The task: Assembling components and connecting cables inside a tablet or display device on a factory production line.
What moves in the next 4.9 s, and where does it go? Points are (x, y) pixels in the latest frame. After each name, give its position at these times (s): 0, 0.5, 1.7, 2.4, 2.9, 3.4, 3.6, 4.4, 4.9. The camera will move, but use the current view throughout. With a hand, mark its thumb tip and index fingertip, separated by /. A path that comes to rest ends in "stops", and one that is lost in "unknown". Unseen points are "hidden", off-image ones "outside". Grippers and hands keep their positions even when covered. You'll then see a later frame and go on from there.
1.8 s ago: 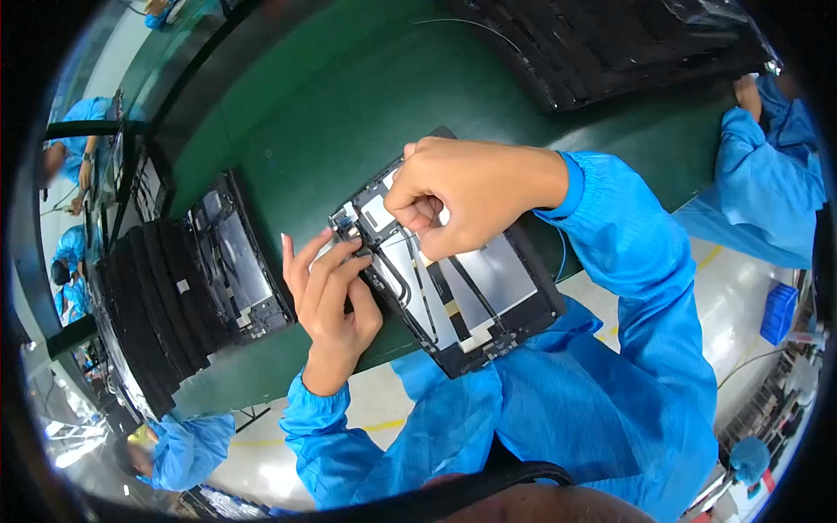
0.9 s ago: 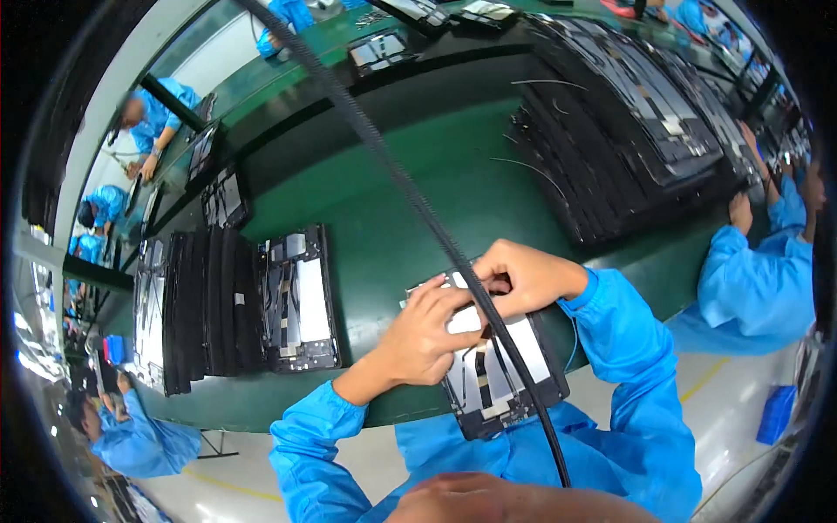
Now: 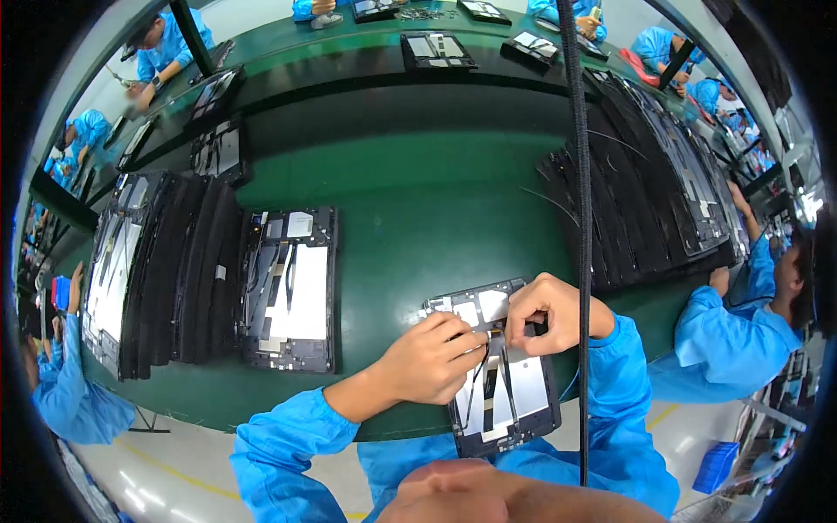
left hand: (458, 369)/(477, 351) (480, 360)/(499, 339) (473, 347)/(495, 332) (481, 337)/(501, 324) (480, 341)/(506, 326) (481, 338)/(508, 325) (479, 339)/(505, 326) (478, 345)/(502, 325) (478, 348)/(506, 326)
right hand: (515, 353)/(510, 341) (535, 322)/(548, 319) (529, 323)/(540, 315) (528, 321)/(543, 312) (526, 324)/(541, 314) (528, 323)/(543, 313) (526, 325)/(540, 314) (527, 326)/(541, 313) (502, 309)/(501, 302)

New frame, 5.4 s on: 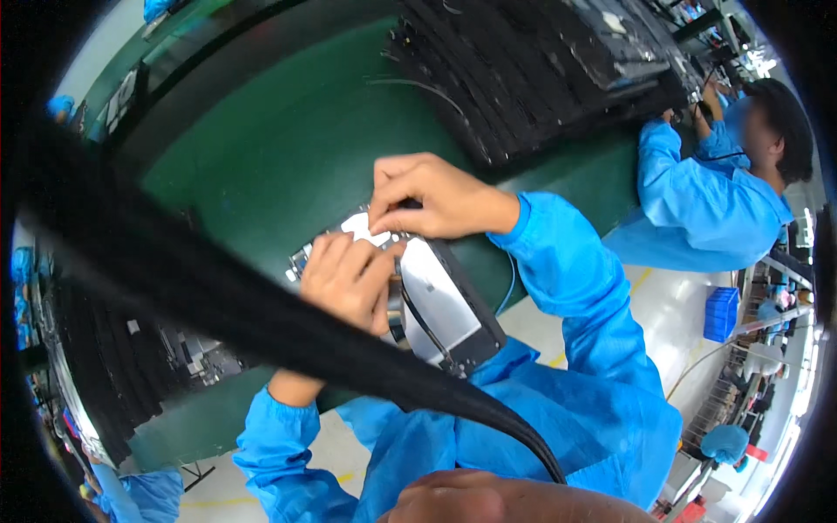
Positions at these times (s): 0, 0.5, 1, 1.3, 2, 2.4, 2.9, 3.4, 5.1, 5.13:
open tablet chassis with ribbon cables: (400, 298) (401, 303) (393, 300) (405, 309) (409, 295) (420, 285) (415, 281) (407, 295) (400, 306) (399, 305)
open tablet chassis with ribbon cables: (98, 215) (98, 215) (98, 215) (98, 215) (98, 215) (98, 215) (98, 215) (94, 213) (92, 196) (92, 196)
left hand: (377, 285)/(400, 251) (383, 280)/(399, 252) (379, 282)/(393, 252) (387, 284)/(405, 254) (413, 262)/(407, 242) (407, 252)/(404, 229) (268, 321)/(266, 296) (139, 189)/(124, 197) (221, 85)/(222, 53) (228, 91)/(233, 58)
right hand: (381, 237)/(374, 226) (379, 239)/(372, 229) (371, 236)/(365, 227) (380, 239)/(376, 230) (399, 215)/(395, 209) (403, 202)/(404, 193) (392, 207)/(391, 199) (387, 211)/(389, 205) (381, 224)/(380, 218) (379, 222)/(380, 216)

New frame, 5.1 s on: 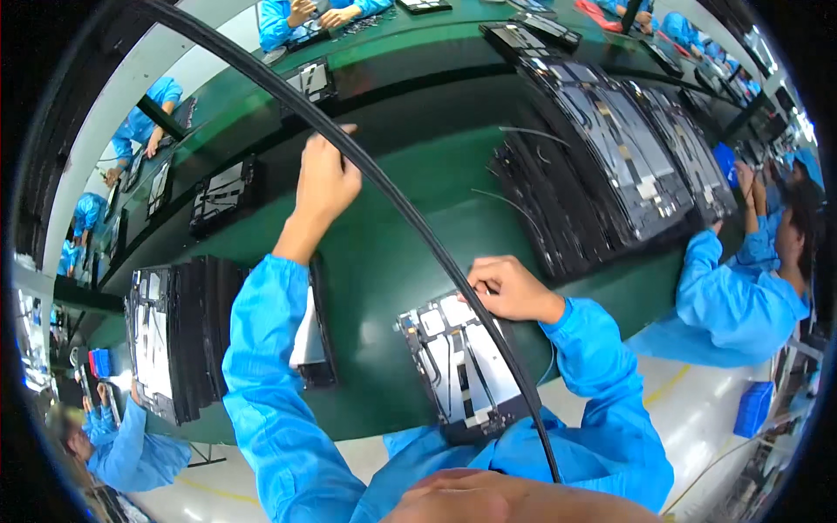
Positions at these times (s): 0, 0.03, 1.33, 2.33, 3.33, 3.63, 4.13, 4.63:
left hand: (347, 155)/(350, 127) (355, 165)/(362, 138) (404, 385)/(415, 376) (411, 401)/(421, 388) (429, 424)/(433, 410) (435, 433)/(434, 413) (429, 432)/(429, 412) (430, 423)/(430, 405)
right hand: (463, 300)/(463, 295) (462, 299)/(463, 294) (438, 361)/(428, 362) (445, 388)/(441, 386) (442, 377)/(437, 378) (449, 379)/(443, 384) (450, 378)/(447, 386) (446, 375)/(435, 381)

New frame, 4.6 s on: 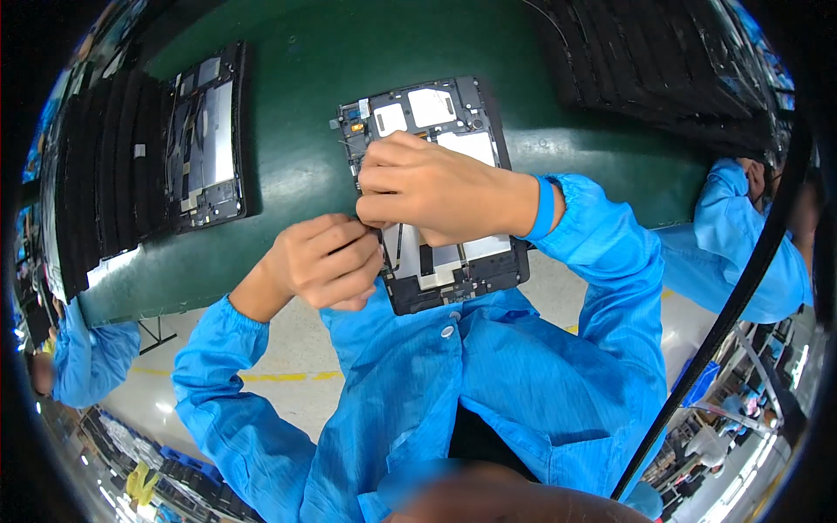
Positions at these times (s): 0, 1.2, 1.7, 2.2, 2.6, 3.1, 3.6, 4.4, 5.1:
left hand: (372, 279)/(374, 252) (387, 261)/(364, 220) (384, 256)/(366, 223) (377, 248)/(366, 215) (384, 240)/(371, 211) (376, 218)/(360, 192) (374, 202)/(356, 174) (362, 184)/(359, 160) (344, 177)/(353, 162)
right hand: (403, 212)/(386, 216) (384, 185)/(374, 185) (383, 183)/(374, 184) (373, 165)/(369, 158) (375, 164)/(369, 156) (373, 155)/(369, 144) (371, 145)/(362, 129) (373, 133)/(353, 117) (359, 124)/(365, 120)

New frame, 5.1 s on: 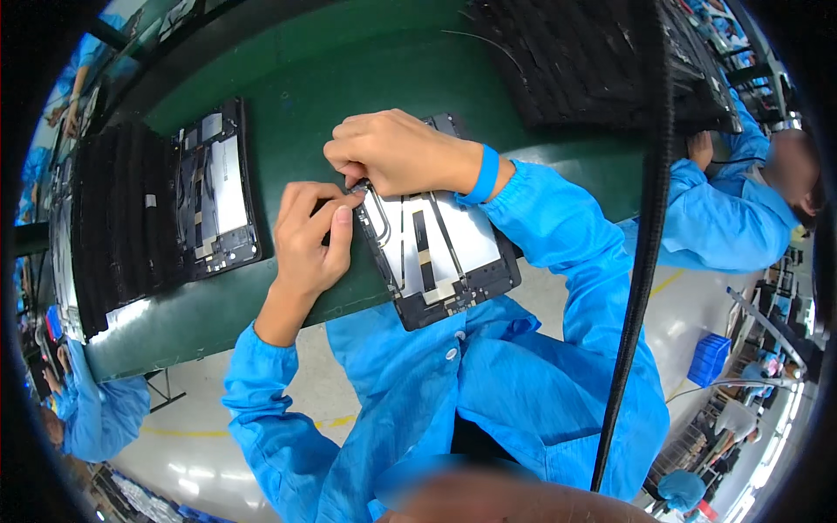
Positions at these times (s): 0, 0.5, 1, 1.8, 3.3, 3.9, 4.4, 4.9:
open tablet chassis with ribbon cables: (432, 225) (426, 198) (354, 8) (206, 52) stops
open tablet chassis with ribbon cables: (217, 190) (217, 190) (217, 190) (222, 185) (361, 248) stops
left hand: (350, 216)/(356, 202) (437, 290)/(452, 239) (373, 50)/(367, 22) (208, 256)/(186, 262) (296, 183)/(306, 162) (283, 240)/(306, 161) (284, 247)/(307, 161) (284, 250)/(306, 164)
right hand: (356, 168)/(363, 164) (402, 83)/(420, 71) (430, 68)/(448, 68) (278, 117)/(278, 92) (343, 133)/(332, 124) (344, 153)/(334, 149) (333, 149)/(337, 143) (334, 153)/(338, 147)

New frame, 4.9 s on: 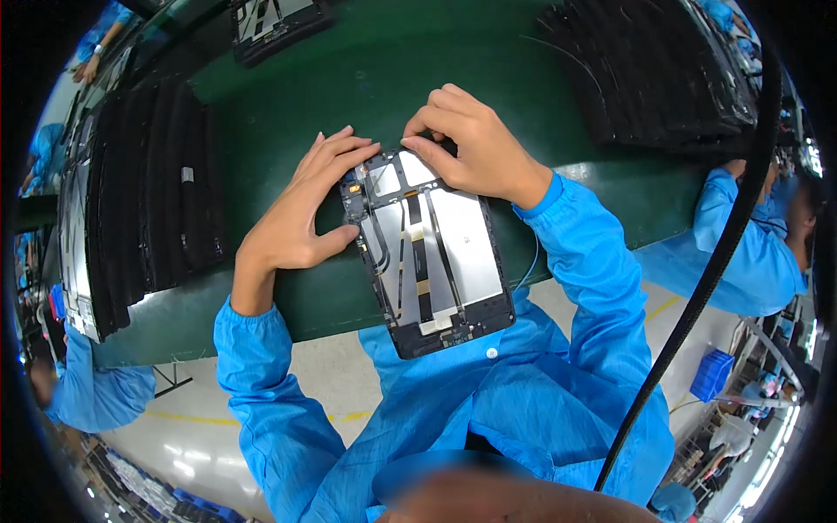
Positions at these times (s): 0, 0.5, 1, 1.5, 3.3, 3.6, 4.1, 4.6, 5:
open tablet chassis with ribbon cables: (426, 248) (430, 251) (402, 253) (430, 253) stops
left hand: (344, 242)/(376, 150) (347, 229)/(372, 147) (337, 225)/(346, 150) (344, 224)/(356, 152) (348, 239)/(354, 218) (350, 241)/(355, 218) (344, 240)/(352, 217) (347, 238)/(353, 220) (343, 230)/(354, 211)
right hand: (411, 142)/(415, 137) (404, 149)/(408, 140) (386, 162)/(396, 156) (422, 176)/(431, 171) (438, 221)/(441, 214) (437, 221)/(440, 214) (436, 206)/(441, 201) (433, 207)/(438, 200) (429, 198)/(433, 190)

